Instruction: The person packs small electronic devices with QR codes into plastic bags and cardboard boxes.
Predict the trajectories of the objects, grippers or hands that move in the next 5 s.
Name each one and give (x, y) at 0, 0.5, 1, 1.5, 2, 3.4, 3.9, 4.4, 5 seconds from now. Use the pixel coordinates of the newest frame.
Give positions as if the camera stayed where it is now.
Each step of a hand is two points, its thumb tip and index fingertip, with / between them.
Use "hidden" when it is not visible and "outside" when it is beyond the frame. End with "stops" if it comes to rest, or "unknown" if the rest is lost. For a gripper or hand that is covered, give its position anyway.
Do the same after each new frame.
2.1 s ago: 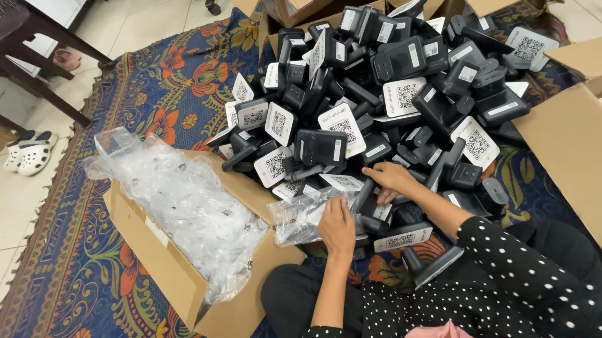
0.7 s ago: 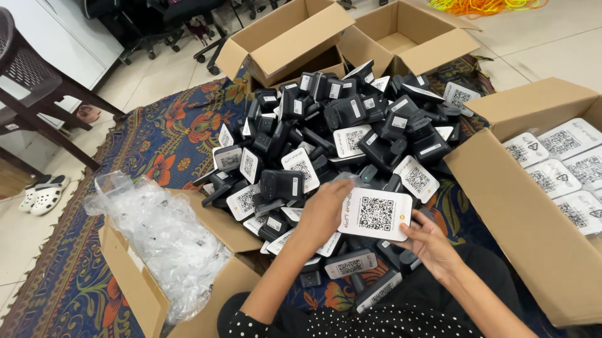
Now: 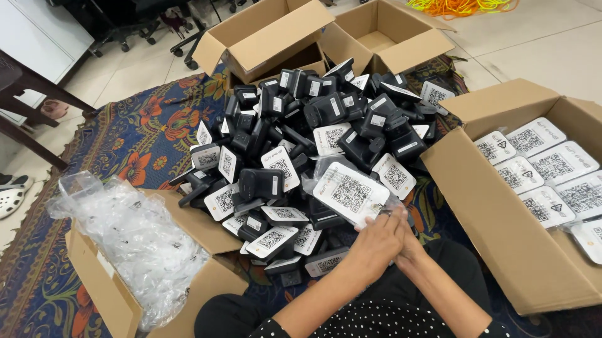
black QR code device with white face: (352, 194) (325, 204) (350, 232) (343, 229) (344, 225) (559, 247) (551, 240) (539, 245) (527, 252)
clear plastic bag: (350, 191) (329, 204) (346, 225) (344, 223) (345, 223) (559, 247) (550, 242) (538, 247) (527, 252)
left hand: (388, 243)/(400, 210) (365, 231)/(380, 204) (324, 198)/(330, 185) (352, 214)/(347, 194) (349, 225)/(344, 204) (538, 250)/(531, 244) (522, 249)/(509, 242) (505, 254)/(495, 239) (486, 236)/(483, 223)
right hand: (393, 210)/(380, 203) (350, 207)/(350, 193) (338, 215)/(336, 202) (350, 197)/(348, 197) (355, 199)/(356, 197) (561, 265)/(583, 238) (575, 238)/(580, 244) (560, 246)/(581, 250) (541, 272)/(566, 252)

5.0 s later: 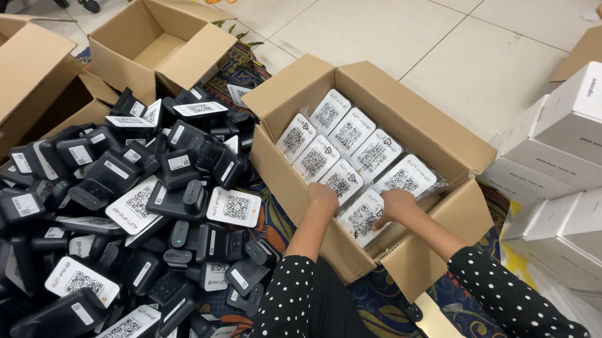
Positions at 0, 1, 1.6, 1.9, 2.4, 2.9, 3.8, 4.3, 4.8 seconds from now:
black QR code device with white face: (364, 217) (345, 208) (340, 210) stops
clear plastic bag: (364, 217) (345, 208) (340, 210) stops
cardboard box of bagged devices: (367, 174) (364, 169) (367, 183) (354, 180) (347, 158) (341, 155) (340, 163) stops
black QR code device with label: (224, 167) (224, 167) (224, 167) (224, 167) (220, 167) (229, 173) (215, 190) (222, 191) (221, 200)
left hand: (334, 216)/(328, 204) (331, 218)/(324, 207) (317, 231)/(318, 217) (256, 243)/(259, 218) (254, 169)/(253, 156) (250, 162)/(237, 151) (246, 190)/(240, 186) (245, 172)/(249, 151) (243, 180)/(229, 171)
right hand: (376, 233)/(386, 203) (347, 217)/(355, 214) (315, 232)/(297, 203) (272, 216)/(262, 204) (271, 178)/(269, 165) (269, 181)/(268, 177) (264, 184)/(259, 169) (254, 190)/(256, 178) (256, 196)/(258, 176)

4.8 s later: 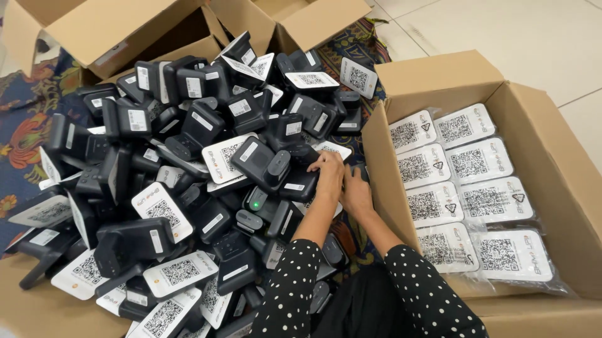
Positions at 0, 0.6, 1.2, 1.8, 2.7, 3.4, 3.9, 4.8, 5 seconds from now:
black QR code device with white face: (261, 163) (247, 203) (185, 267) (216, 304) outside outside stops
clear plastic bag: hidden hidden hidden hidden outside (194, 284) (198, 279) (216, 283) (207, 277)
black QR code device with white face: (331, 192) (347, 190) (340, 200) stops
black QR code device with label: (301, 178) (299, 201) (215, 234) (157, 256) (185, 246) stops
left hand: (332, 166)/(320, 151) (291, 231)/(282, 208) (179, 271)/(169, 269) (150, 306)/(127, 293) outside (178, 292)/(182, 285) (190, 301)/(193, 299) (209, 284)/(212, 288) (192, 286)/(193, 294)
right hand: (337, 187)/(347, 166) (338, 228)/(328, 204) (238, 261)/(208, 243) (180, 246)/(149, 239) outside/(105, 337) (205, 296)/(209, 274) (206, 243)/(204, 225) (219, 273)/(223, 265) (224, 248)/(231, 236)

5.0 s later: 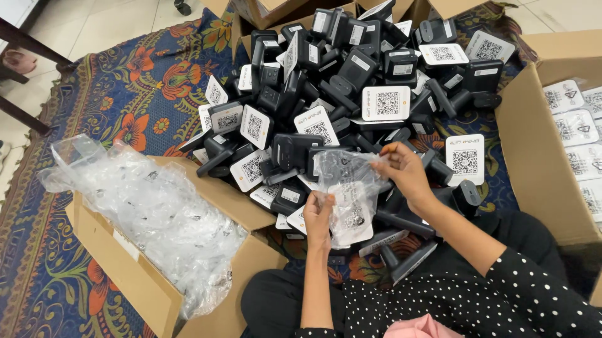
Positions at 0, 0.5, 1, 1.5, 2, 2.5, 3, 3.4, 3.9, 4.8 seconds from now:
black QR code device with white face: (350, 216) (350, 216) (350, 216) (350, 216) (351, 212) (357, 210) (411, 194) (405, 213) (396, 191) (424, 202)
clear plastic bag: (348, 188) (307, 183) (316, 180) (314, 181) (303, 191) (302, 190) (325, 182) (329, 185) (353, 172) (404, 216)
left hand: (331, 195)/(327, 203) (292, 199)/(293, 193) (295, 198)/(298, 198) (348, 200)/(323, 189) (328, 201)/(324, 191) (323, 203)/(323, 200) (326, 179)/(318, 168) (360, 178)/(365, 165) (404, 202)/(411, 176) (364, 174)/(373, 177)
right hand: (375, 163)/(380, 156) (349, 199)/(341, 206) (346, 200)/(353, 164) (348, 185)/(341, 167) (360, 229)/(370, 212) (366, 228)/(364, 212) (431, 193)/(407, 181) (418, 205)/(401, 194) (415, 200)/(401, 189) (393, 212)/(385, 188)

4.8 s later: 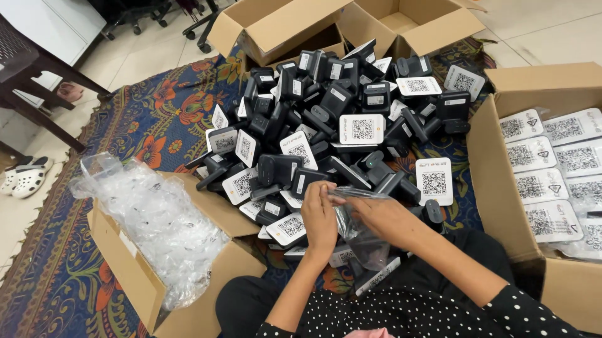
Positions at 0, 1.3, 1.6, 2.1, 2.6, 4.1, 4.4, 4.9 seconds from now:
black QR code device with white face: (359, 207) (317, 210) (313, 209) (324, 220) (469, 180) (570, 134) (577, 123) (577, 123)
clear plastic bag: (361, 223) (315, 206) (312, 207) (324, 220) (464, 169) (579, 133) (585, 124) (585, 124)
black QR code device with white face: (434, 181) (434, 181) (434, 181) (434, 181) (434, 181) (434, 181) (446, 189) (417, 160)
left hand: (323, 186)/(333, 188) (311, 234)/(316, 207) (293, 237)/(303, 206) (304, 221)/(314, 209) (446, 174)/(439, 163) (548, 165)/(559, 155) (463, 179)/(459, 153) (419, 181)/(431, 160)
right hand: (353, 220)/(347, 200) (311, 238)/(310, 218) (321, 233)/(315, 216) (346, 228)/(330, 215) (505, 166)/(485, 151) (547, 156)/(598, 154) (503, 146)/(514, 126) (429, 186)/(433, 151)

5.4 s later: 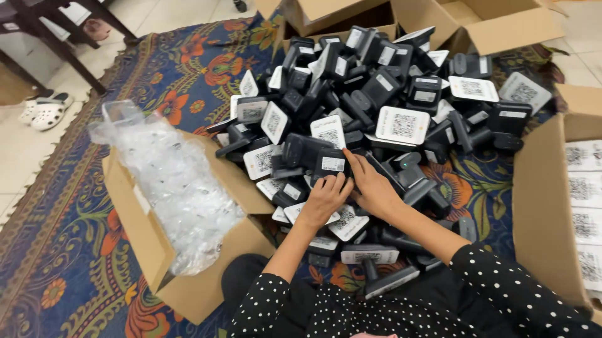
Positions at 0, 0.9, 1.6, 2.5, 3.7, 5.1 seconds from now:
clear plastic bag: hidden (206, 213) (240, 153) (332, 166) (344, 189) (299, 185)
black QR code device with white face: (331, 169) (311, 196) hidden hidden hidden hidden
left hand: (339, 193)/(348, 178) (210, 221)/(204, 217) (272, 170)/(271, 156) (308, 196)/(288, 180) (319, 192)/(319, 189) (347, 190)/(322, 172)
right hand: (351, 191)/(346, 148) (250, 233)/(231, 217) (296, 206)/(293, 190) (346, 170)/(344, 173) (367, 168)/(355, 155) (374, 197)/(376, 182)

